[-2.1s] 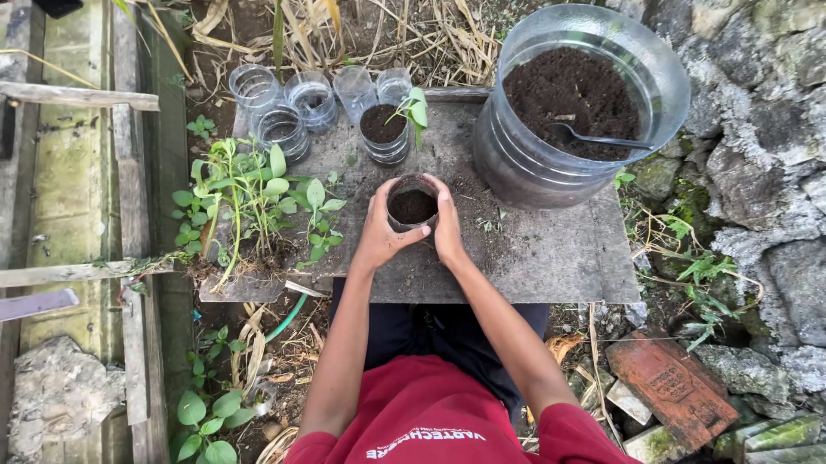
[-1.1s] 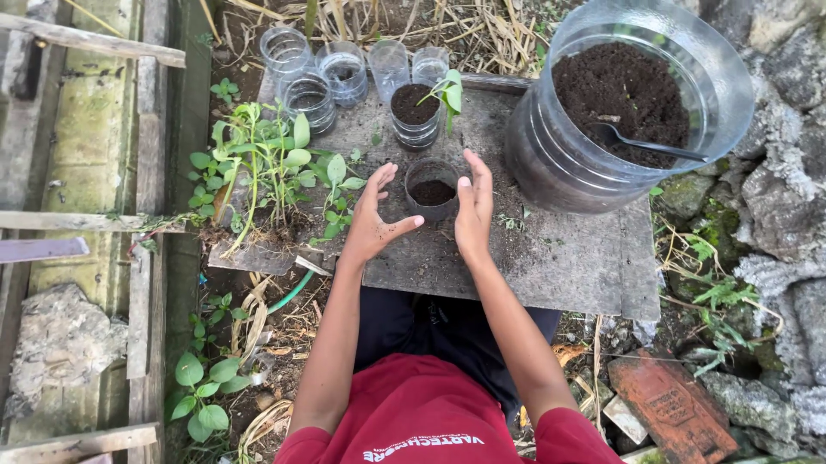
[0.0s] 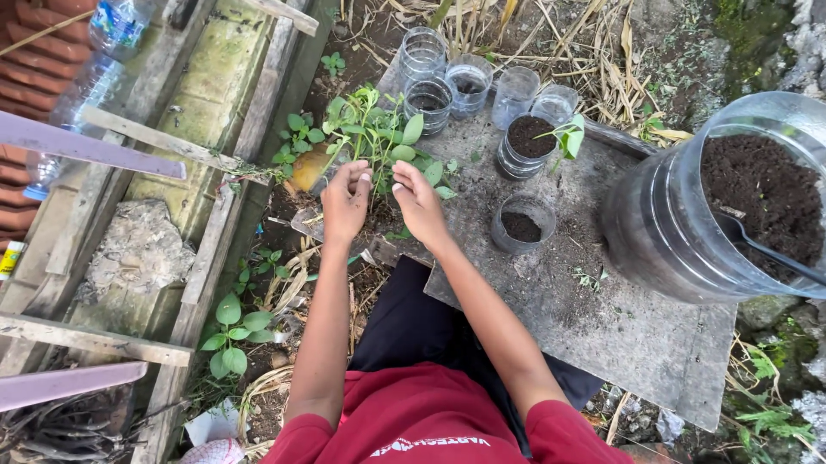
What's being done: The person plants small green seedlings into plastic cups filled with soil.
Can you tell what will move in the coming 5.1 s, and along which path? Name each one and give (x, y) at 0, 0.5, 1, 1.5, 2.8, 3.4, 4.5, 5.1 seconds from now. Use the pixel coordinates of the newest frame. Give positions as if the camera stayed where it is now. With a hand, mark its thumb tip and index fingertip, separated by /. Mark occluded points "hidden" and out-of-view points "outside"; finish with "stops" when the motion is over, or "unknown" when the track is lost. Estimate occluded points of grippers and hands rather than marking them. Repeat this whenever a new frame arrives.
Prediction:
small green seedling: hidden hidden hidden (366, 126) (498, 112) (547, 142) (517, 194) (514, 197)
left hand: (364, 175)/(363, 161) (378, 186)/(373, 169) (381, 186)/(381, 164) (377, 189)/(377, 149) (483, 198)/(501, 149) (532, 222)/(555, 181) (527, 230)/(532, 209) (524, 228)/(542, 192)
right hand: (396, 187)/(397, 162) (384, 187)/(383, 166) (387, 179)/(384, 157) (380, 177)/(376, 136) (489, 180)/(499, 142) (547, 197)/(550, 179) (541, 216)/(546, 208) (536, 220)/(542, 211)

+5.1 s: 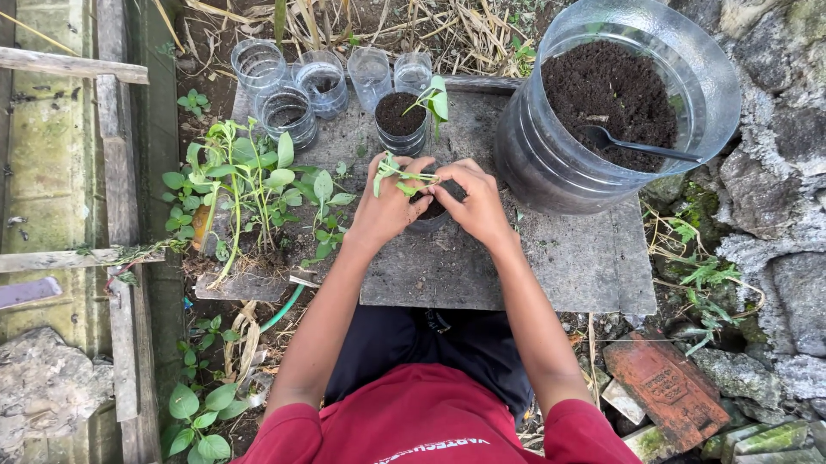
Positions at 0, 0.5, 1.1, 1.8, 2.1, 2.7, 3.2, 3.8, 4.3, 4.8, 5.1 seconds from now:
small green seedling: (405, 175) (402, 175) (395, 170) (387, 167) (385, 172) (375, 172) stops
left hand: (430, 200)/(430, 160) (429, 201)/(429, 159) (428, 198)/(429, 164) (430, 197)/(425, 157) (419, 194)/(414, 154) (427, 208)/(404, 163) (441, 238)/(406, 169) (441, 231)/(410, 174) (441, 233)/(406, 176) (443, 235)/(410, 169) (443, 236)/(408, 168)
right hand: (435, 190)/(437, 179) (432, 194)/(435, 184) (433, 198)/(436, 189) (432, 192)/(436, 183) (432, 193)/(434, 184) (433, 192)/(435, 182) (439, 195)/(439, 168) (427, 201)/(429, 184) (427, 196)/(428, 189) (432, 196)/(431, 179) (431, 208)/(445, 164)

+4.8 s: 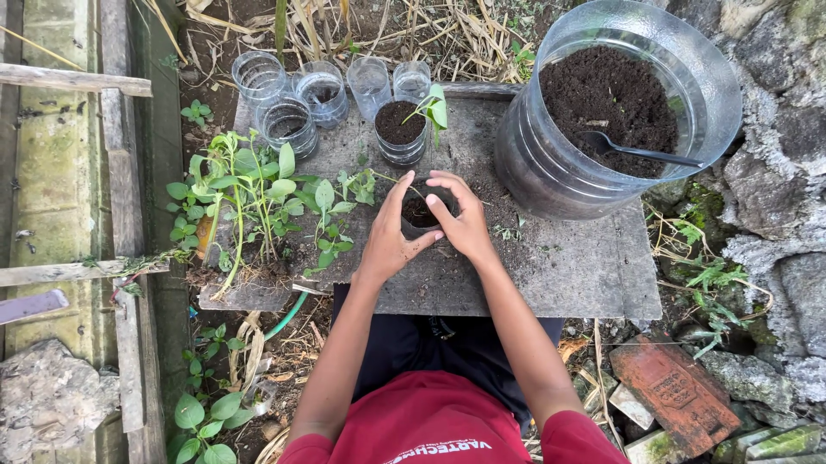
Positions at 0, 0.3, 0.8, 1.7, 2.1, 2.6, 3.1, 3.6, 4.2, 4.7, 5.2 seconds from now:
clear plastic cup partly filled with soil: (421, 209) (421, 209) (427, 206) (509, 175) (512, 170) (517, 168) (530, 162) stops
small green seedling: (372, 177) (372, 177) (374, 176) (461, 122) (457, 123) (466, 116) (472, 113) stops
dark spoon: (632, 151) (632, 151) (632, 151) (632, 151) (632, 151) (632, 151) (632, 151) (606, 158) (595, 133) (584, 144) (586, 138)
left hand: (442, 237)/(408, 173) (442, 238)/(406, 172) (448, 233)/(411, 169) (510, 209)/(491, 131) (510, 205)/(499, 135) (519, 207)/(505, 128) (516, 199)/(507, 127) stops
right hand: (430, 199)/(429, 182) (430, 211)/(442, 168) (440, 203)/(440, 173) (511, 189)/(509, 153) (511, 186)/(506, 153) (516, 183)/(512, 151) (558, 211)/(556, 191) (621, 172)/(627, 161) (618, 143)/(608, 137) (602, 153)/(602, 149) (607, 146)/(611, 144)

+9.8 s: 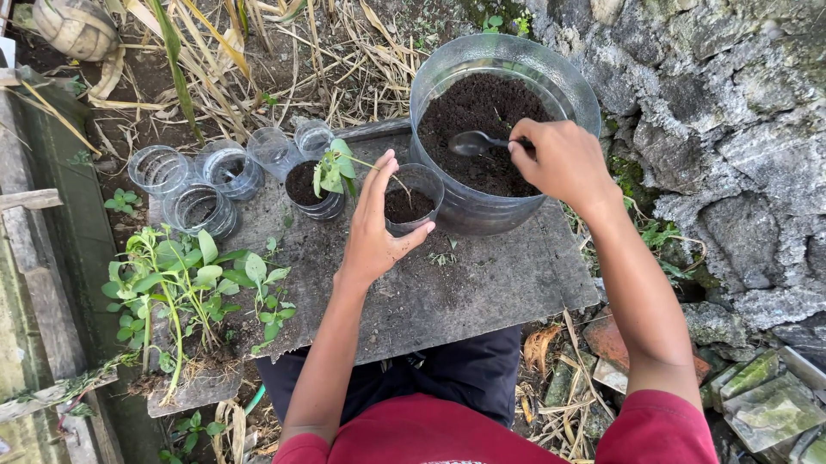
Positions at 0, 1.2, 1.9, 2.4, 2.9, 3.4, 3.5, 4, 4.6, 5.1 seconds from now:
dark spoon: (492, 143) (484, 153) (486, 158) (486, 161) (485, 159) (488, 150) (487, 154) (484, 165) (485, 167) (486, 157)
left hand: (431, 227)/(394, 160) (434, 232)/(409, 175) (432, 232)/(406, 173) stops
right hand: (513, 145)/(518, 139) (507, 157)/(509, 153) (506, 167)/(508, 162) (505, 166)/(502, 157) (504, 167)/(503, 156) (508, 155)/(505, 148) (507, 158)/(504, 151) (505, 170)/(503, 164) (507, 171)/(505, 166) (510, 161)/(509, 157)

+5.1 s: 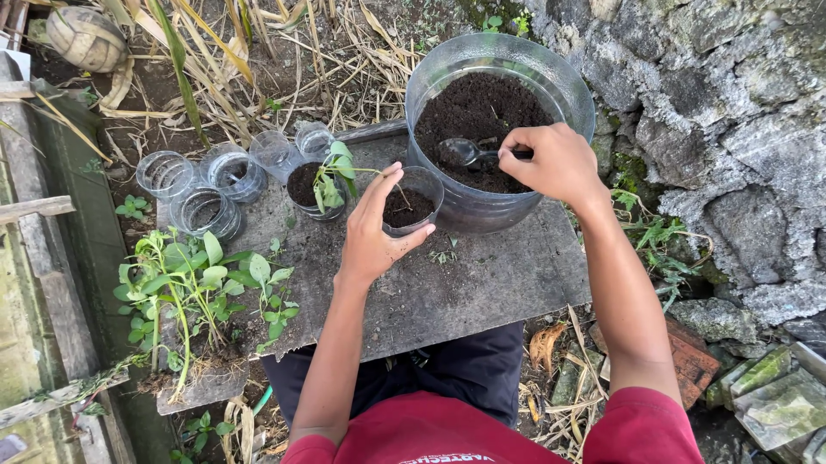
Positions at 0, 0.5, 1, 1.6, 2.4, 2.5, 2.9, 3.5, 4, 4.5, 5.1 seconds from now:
dark spoon: (483, 155) (477, 154) (448, 185) (446, 188) (440, 189) (437, 195) (435, 199) (436, 201) (450, 184) (488, 131) (488, 141)
right hand: (506, 159)/(505, 154) (507, 158)/(502, 153) (470, 191)/(470, 178) (466, 198)/(470, 188) (454, 198)/(453, 185) (451, 200)/(451, 188) (453, 204)/(449, 191) (453, 208)/(451, 193) (470, 191)/(471, 181) (508, 139)/(506, 131) (514, 140)/(513, 141)

